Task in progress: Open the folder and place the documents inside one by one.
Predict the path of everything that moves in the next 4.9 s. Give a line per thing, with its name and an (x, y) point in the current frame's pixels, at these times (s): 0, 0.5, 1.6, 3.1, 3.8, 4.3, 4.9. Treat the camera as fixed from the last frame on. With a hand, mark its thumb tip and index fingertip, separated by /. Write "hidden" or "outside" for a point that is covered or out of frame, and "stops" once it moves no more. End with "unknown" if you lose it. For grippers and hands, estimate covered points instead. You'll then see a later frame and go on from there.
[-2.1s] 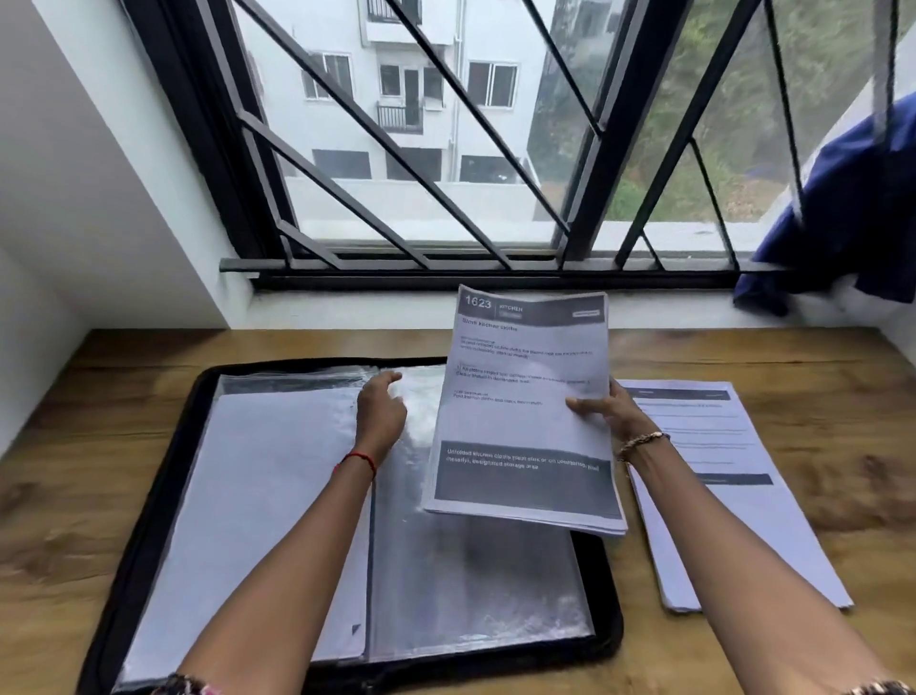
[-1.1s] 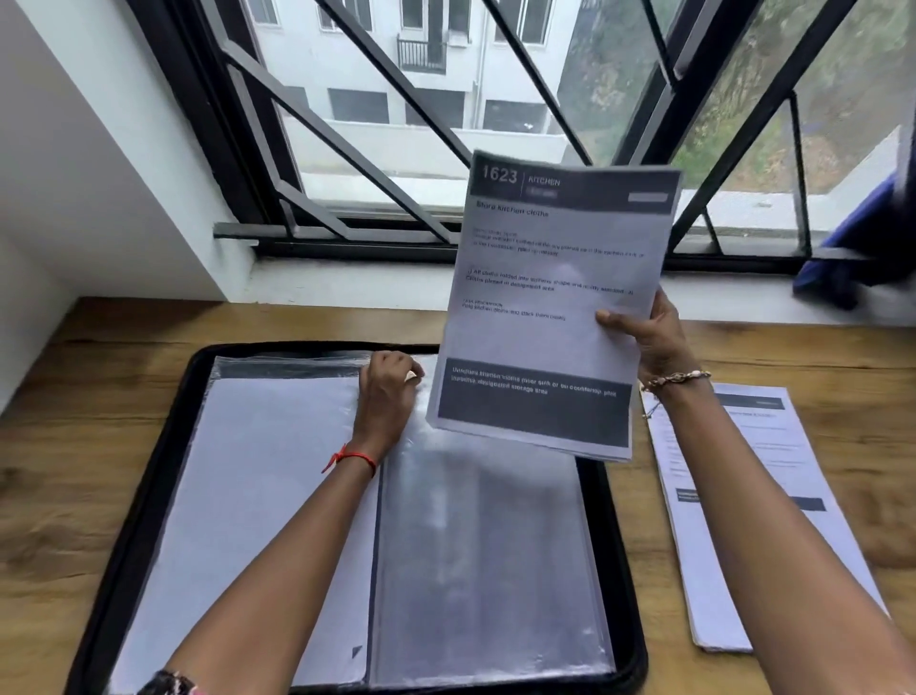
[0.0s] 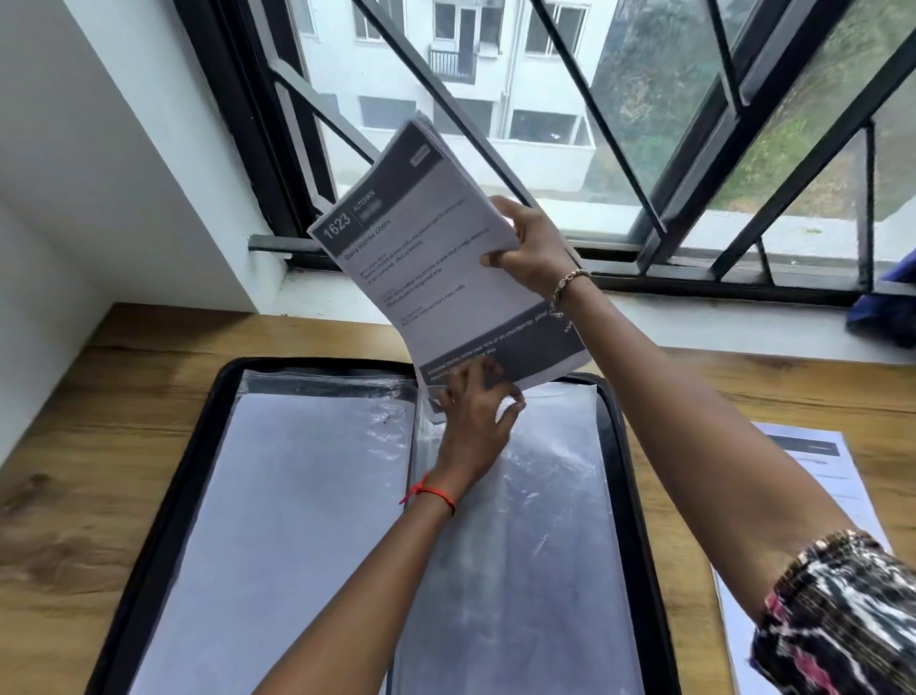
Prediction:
printed document headed 1623 with wide dark bands: (449, 272) (461, 272) (476, 279) (475, 273) (474, 277) (504, 344) (499, 338)
left hand: (518, 398)/(515, 397) (548, 403)/(542, 405) (550, 391)/(550, 389) (561, 378)/(566, 388) (572, 370)/(581, 362) (563, 387)/(570, 374) (530, 371)/(525, 376)
right hand: (489, 260)/(472, 211) (508, 273)/(505, 220) (517, 280)/(522, 230) (516, 280)/(522, 229) (515, 282)/(521, 233) (550, 352)/(545, 325) (539, 339)/(532, 313)

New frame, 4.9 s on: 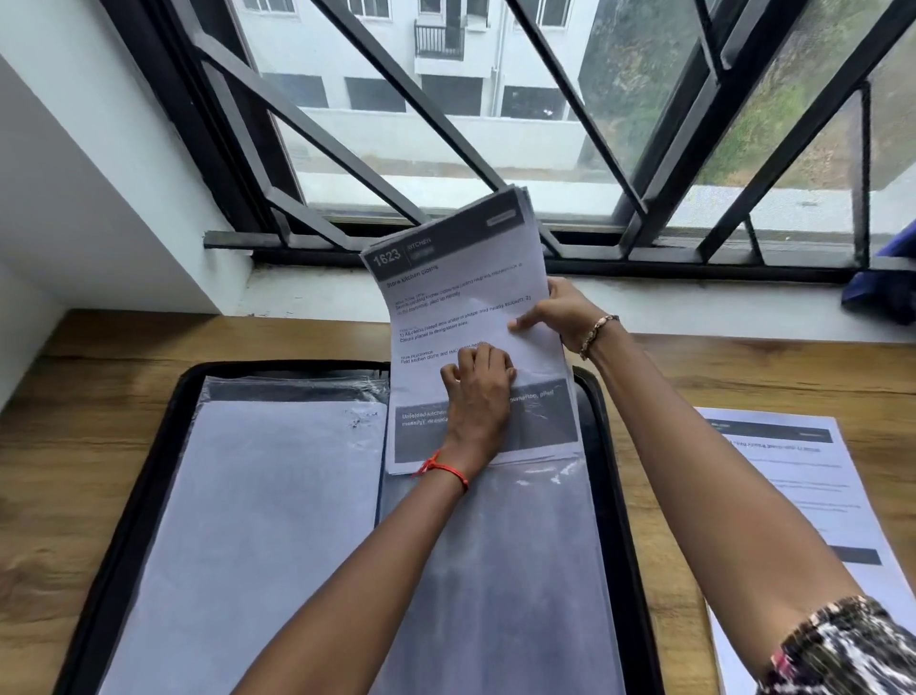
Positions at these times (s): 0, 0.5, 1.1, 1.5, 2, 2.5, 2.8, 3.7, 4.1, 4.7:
printed document headed 1623 with wide dark bands: (474, 332) (480, 384) (481, 391) (488, 444) (487, 449) (489, 495) (488, 499) (487, 536) (486, 548) (488, 564)
left hand: (506, 367)/(502, 371) (501, 369)/(504, 368) (565, 366)/(557, 362) (565, 365)/(558, 353) (519, 436)/(497, 385) (514, 437)/(495, 390) (512, 447)/(490, 399) (500, 436)/(480, 386) (432, 384)/(440, 383) (450, 419)/(436, 385)
right hand: (515, 332)/(507, 305) (516, 337)/(526, 344) (525, 303)/(540, 312) (549, 358)/(556, 354) (469, 330)/(460, 322) (472, 358)/(462, 349) (470, 354)/(461, 352) (459, 374)/(451, 380) (465, 390)/(454, 387) (508, 403)/(533, 404)

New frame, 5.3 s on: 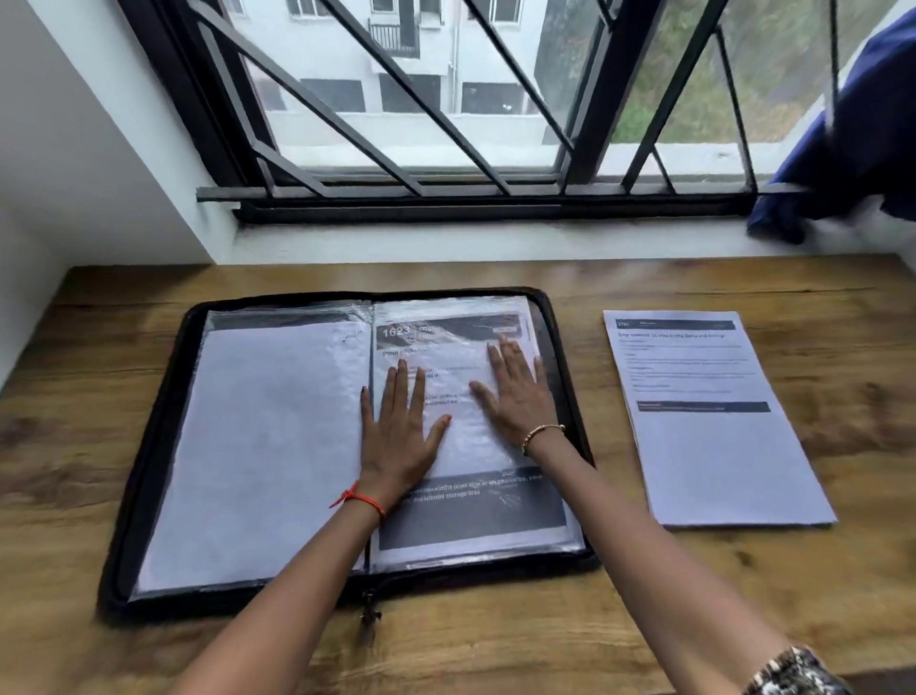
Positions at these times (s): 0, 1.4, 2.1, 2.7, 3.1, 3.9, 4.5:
printed document headed 1623 with wide dark bands: (467, 430) (467, 430) (467, 430) (467, 430) (467, 430) (431, 433) (249, 466)
black zip folder with clear plastic sleeves: (366, 441) (366, 441) (366, 441) (366, 441) (366, 441) (362, 448) (348, 465)
left hand: (447, 415)/(417, 372) (437, 410)/(426, 369) (378, 372)/(373, 341) (390, 376)/(376, 343) (398, 392)/(379, 352) (398, 354)/(400, 341) (172, 335)/(215, 334)
right hand: (479, 384)/(493, 339) (497, 459)/(528, 414) (388, 357)/(394, 322) (489, 352)/(514, 322) (516, 380)/(537, 364) (468, 354)/(471, 318) (181, 332)/(214, 321)

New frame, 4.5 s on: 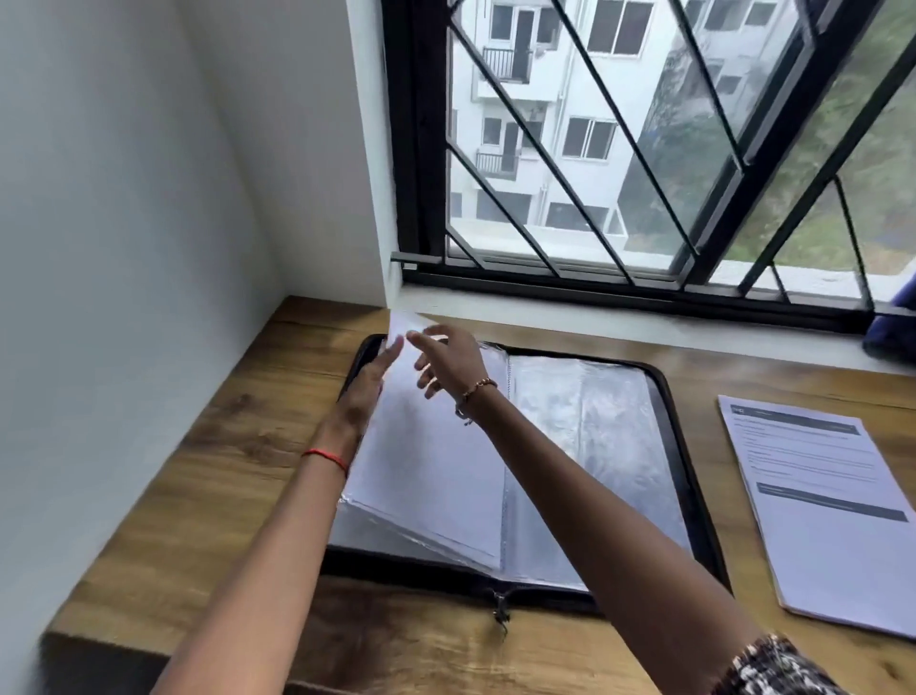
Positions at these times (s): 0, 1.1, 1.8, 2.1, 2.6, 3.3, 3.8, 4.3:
printed document with two thin dark stripes: (827, 504) (827, 504) (827, 504) (839, 516) (838, 509) (678, 426) (646, 398) (658, 384)
left hand: (410, 338)/(425, 346) (416, 424)/(387, 397) (725, 440)/(733, 453) (748, 464)/(763, 474) (774, 449)/(770, 443) (613, 390)/(618, 377) (551, 382)/(556, 378) (533, 362)/(533, 358)
right hand: (410, 339)/(423, 338) (470, 448)/(481, 415) (870, 502)/(871, 517) (914, 515)/outside (896, 502)/outside (723, 422)/(713, 389) (683, 404)/(684, 380) (693, 387)/(688, 370)

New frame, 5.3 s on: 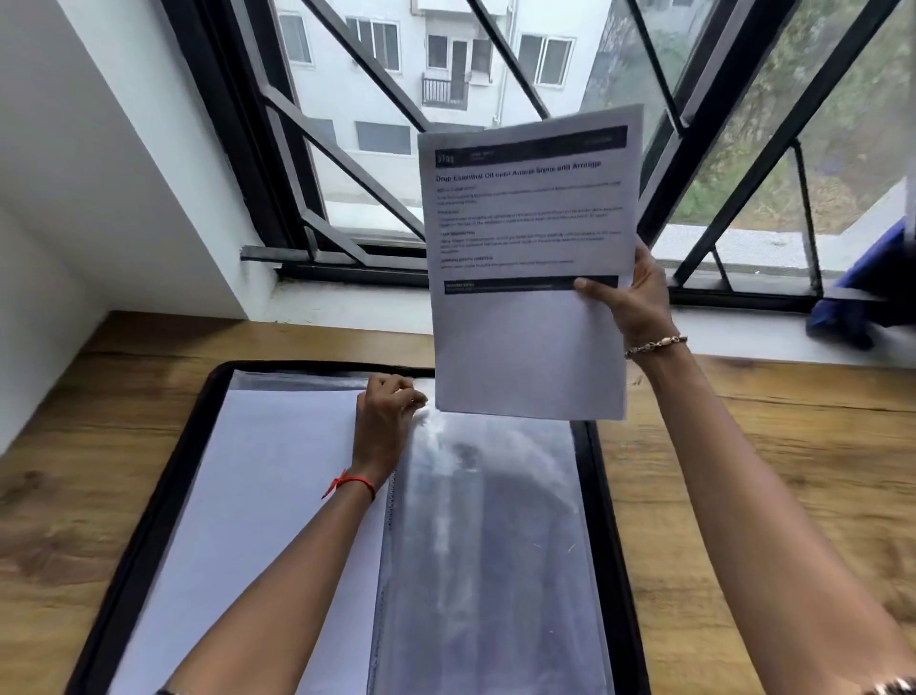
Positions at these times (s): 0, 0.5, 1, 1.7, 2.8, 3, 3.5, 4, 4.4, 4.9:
printed document with two thin dark stripes: (531, 269) (448, 254) (453, 274) (435, 266) (458, 286) (474, 337) (484, 390) (485, 429) (485, 428) (486, 504)
left hand: (417, 408)/(421, 406) (418, 400)/(422, 397) (419, 387)/(422, 383) (505, 377)/(495, 371) (524, 357)/(524, 357) (527, 359)/(525, 357) (490, 388)/(489, 377) (481, 381)/(487, 370) (453, 375)/(466, 369) (452, 371)/(466, 371)
right hand: (573, 289)/(596, 238) (495, 260)/(492, 220) (495, 268)/(486, 222) (471, 267)/(475, 231) (492, 291)/(500, 263) (512, 340)/(507, 317) (541, 331)/(538, 336) (536, 361)/(548, 359) (481, 327)/(475, 325) (484, 373)/(475, 367)

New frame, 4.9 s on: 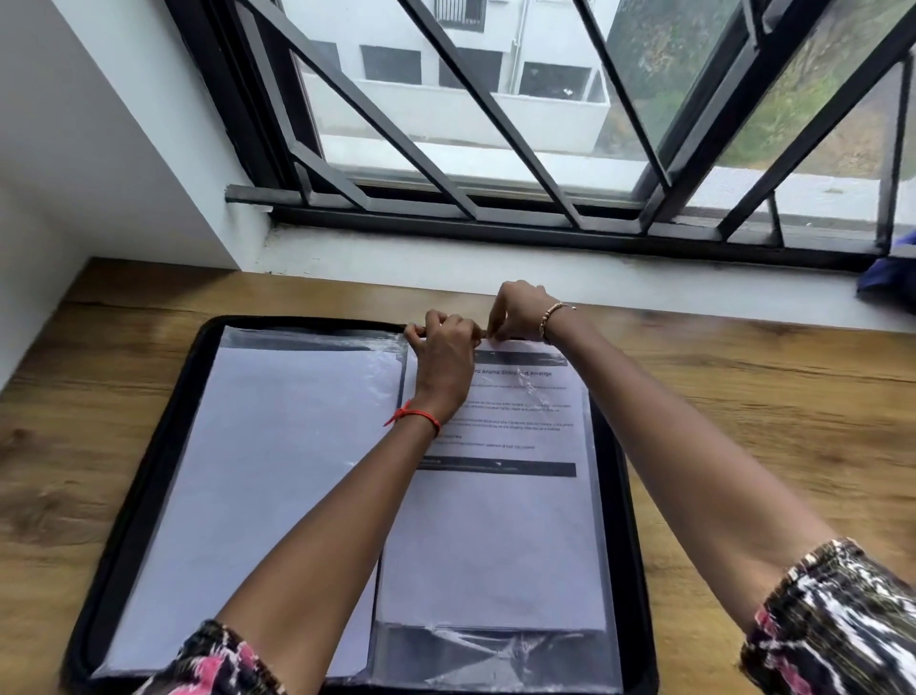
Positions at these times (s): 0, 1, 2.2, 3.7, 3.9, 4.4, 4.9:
printed document with two thin dark stripes: (495, 476) (510, 525) (483, 571) (256, 513) (256, 513) (268, 514) hidden
black zip folder with clear plastic sleeves: (386, 494) (386, 494) (381, 570) (402, 497) (406, 491) (384, 524) (374, 540)
left hand: (462, 332)/(477, 332) (510, 490)/(473, 423) (561, 675)/(516, 561) (184, 485)/(167, 516) (188, 482)/(169, 494) (183, 478)/(223, 424) (528, 485)/(513, 435)
right hand: (496, 335)/(487, 328) (532, 450)/(552, 412) (540, 584)/(558, 536) (250, 531)/(333, 450) (249, 532)/(333, 449) (339, 459)/(362, 428) (542, 434)/(516, 411)

